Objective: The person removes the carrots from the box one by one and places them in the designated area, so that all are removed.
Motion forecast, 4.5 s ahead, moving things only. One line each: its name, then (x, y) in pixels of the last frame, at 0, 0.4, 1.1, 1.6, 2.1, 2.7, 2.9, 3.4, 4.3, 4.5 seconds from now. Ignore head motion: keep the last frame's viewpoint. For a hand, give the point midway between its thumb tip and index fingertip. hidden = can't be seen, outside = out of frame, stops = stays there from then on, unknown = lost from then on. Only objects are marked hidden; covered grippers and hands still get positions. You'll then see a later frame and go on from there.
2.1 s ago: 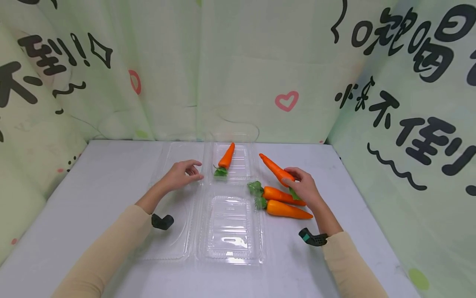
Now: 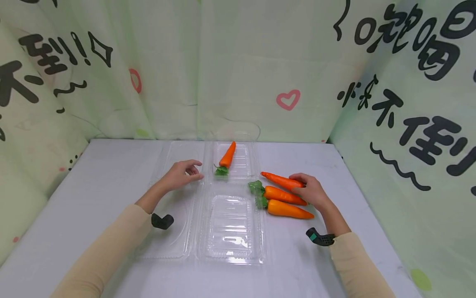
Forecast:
right hand: (295, 181) (295, 183) (294, 176) (286, 171) (279, 167) (276, 166) (273, 165) (262, 163) (251, 161) (249, 162)

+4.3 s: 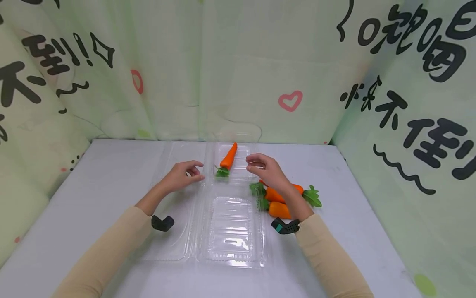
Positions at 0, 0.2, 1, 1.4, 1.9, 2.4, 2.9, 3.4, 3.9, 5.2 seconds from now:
right hand: (252, 162) (250, 163) (243, 162) (241, 161) (238, 161) (237, 162) (235, 160) (231, 160) (233, 164) (237, 160)

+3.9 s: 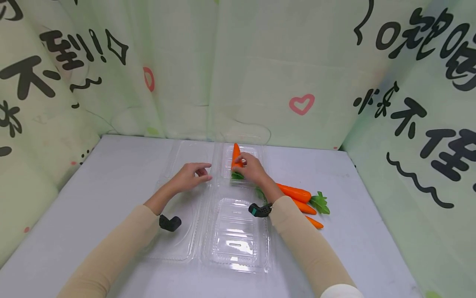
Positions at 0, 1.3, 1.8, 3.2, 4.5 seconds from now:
orange toy carrot with green leaves: (237, 159) (237, 157) (240, 156) (257, 153) (283, 160)
right hand: (240, 165) (245, 161) (249, 160) (267, 158) (293, 164)

